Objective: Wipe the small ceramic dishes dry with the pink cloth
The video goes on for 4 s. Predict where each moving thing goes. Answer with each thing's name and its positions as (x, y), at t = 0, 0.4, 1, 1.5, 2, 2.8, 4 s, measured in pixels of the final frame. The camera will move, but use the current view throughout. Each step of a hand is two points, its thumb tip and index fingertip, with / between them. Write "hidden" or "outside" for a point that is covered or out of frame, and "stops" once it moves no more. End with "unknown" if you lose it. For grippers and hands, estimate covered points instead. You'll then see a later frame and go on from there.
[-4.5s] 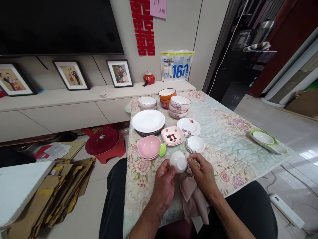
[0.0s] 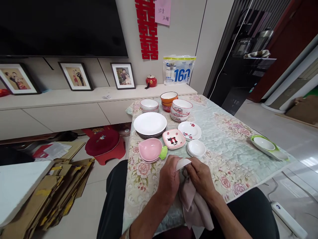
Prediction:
pink cloth: (193, 201) (193, 204) (193, 202) (192, 200) (191, 191) (193, 190) (197, 188)
small white ceramic dish: (183, 165) (184, 168) (184, 166) (182, 162) (182, 157) (183, 161) (180, 165)
left hand: (177, 169)/(184, 163) (181, 168)/(186, 170) (184, 164)/(187, 154) (182, 162)/(186, 152) (184, 159)/(188, 149) (183, 160)/(189, 152) (183, 164)/(183, 154)
right hand: (187, 162)/(182, 161) (190, 165)/(184, 160) (189, 162)/(184, 160) (190, 159)/(184, 151) (184, 158)/(180, 159) (185, 155)/(182, 158) (190, 150)/(187, 149)

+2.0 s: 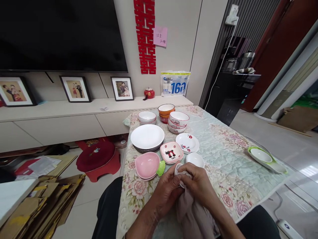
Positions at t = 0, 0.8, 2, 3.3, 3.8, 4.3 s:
pink cloth: (192, 214) (193, 212) (198, 210) (196, 215) (196, 216) (197, 218)
small white ceramic dish: (180, 174) (182, 179) (179, 183) (177, 178) stops
left hand: (183, 177)/(186, 164) (182, 177)/(187, 168) (182, 182)/(182, 169) (179, 174)/(181, 178) (179, 174)/(180, 180) (180, 176)/(180, 183)
right hand: (183, 174)/(178, 176) (184, 171)/(181, 175) (189, 165)/(186, 164) (183, 172)/(179, 174) (182, 172)/(181, 178) (184, 172)/(181, 177)

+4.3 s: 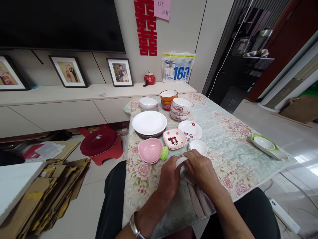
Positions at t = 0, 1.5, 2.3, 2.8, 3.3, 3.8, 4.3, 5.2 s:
left hand: (183, 161)/(183, 167) (186, 171)/(186, 152) (185, 162)/(186, 150) (188, 165)/(183, 147) (186, 162)/(190, 154) (189, 170)/(188, 150) (183, 162)/(183, 166) (181, 160)/(183, 162)
right hand: (187, 158)/(184, 162) (186, 157)/(184, 160) (186, 158)/(183, 162) (186, 165)/(182, 170) (189, 154)/(186, 154) (190, 155)/(186, 154) (186, 158)/(183, 160) (188, 157)/(185, 160)

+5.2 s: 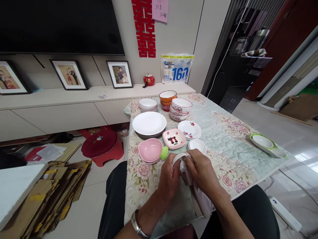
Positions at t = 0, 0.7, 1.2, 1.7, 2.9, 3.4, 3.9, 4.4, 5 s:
pink cloth: (200, 195) (203, 195) (201, 190) (201, 190) (201, 190) (201, 190) (201, 190) (201, 190) (202, 171)
small white ceramic dish: (181, 161) (179, 158) (193, 158) (267, 134) (264, 138) stops
small white ceramic dish: (197, 146) (197, 146) (197, 146) (197, 146) (197, 146) (196, 146) (197, 149) (181, 159) (182, 160)
left hand: (181, 159)/(182, 161) (180, 155)/(180, 152) (188, 159)/(188, 157) (190, 163)/(187, 159) (191, 164)/(190, 162) (191, 167)/(192, 164) (184, 156)/(187, 152) (182, 160)/(184, 150) (185, 170)/(186, 151)
right hand: (187, 156)/(185, 159) (186, 172)/(181, 157) (197, 153)/(197, 160) (277, 135)/(274, 138) (259, 131)/(259, 133) (201, 143)/(200, 142) (202, 144)/(200, 147) (191, 168)/(194, 169) (199, 158)/(193, 153)

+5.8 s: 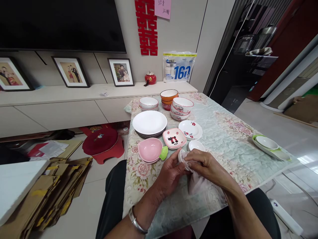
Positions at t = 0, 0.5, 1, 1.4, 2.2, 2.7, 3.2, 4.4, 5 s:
pink cloth: (195, 179) (192, 181) (191, 180) (192, 183) (191, 186) (200, 183) (195, 177) (197, 184) (195, 182)
left hand: (187, 163)/(185, 148) (187, 164)/(183, 147) (187, 162)/(183, 146) (186, 159)/(187, 151) (180, 154)/(184, 157) (186, 160)/(187, 153) (186, 160)/(183, 155) (191, 168)/(189, 168) (188, 164)/(185, 163)
right hand: (187, 163)/(183, 165) (186, 157)/(183, 162) (185, 159)/(180, 160) (188, 158)/(182, 157) (182, 167)/(176, 157) (191, 161)/(190, 157) (190, 155)/(188, 146) (192, 156)/(186, 152) (195, 151)/(188, 145)

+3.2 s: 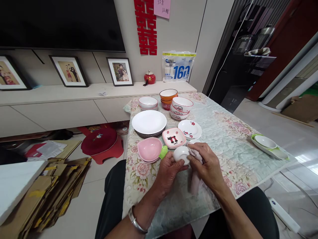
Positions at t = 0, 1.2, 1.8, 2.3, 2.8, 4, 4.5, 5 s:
pink cloth: (194, 177) (197, 183) (195, 181) (195, 182) (198, 195) (199, 177) (195, 186) (199, 184)
small white ceramic dish: (181, 155) (186, 162) (184, 157) (184, 158) hidden (188, 160) (181, 161) (186, 160)
left hand: (186, 160)/(183, 154) (191, 167)/(188, 168) (187, 163)/(184, 162) (188, 164)/(184, 164) (189, 166)/(188, 165) (188, 163)/(187, 163) (189, 166)/(189, 162) (190, 165)/(190, 161)
right hand: (190, 155)/(187, 146) (192, 155)/(186, 151) (194, 150)/(188, 144) (193, 152)/(186, 143) (182, 163)/(175, 155) (194, 149)/(188, 144) (185, 158)/(178, 151) (194, 149)/(187, 145)

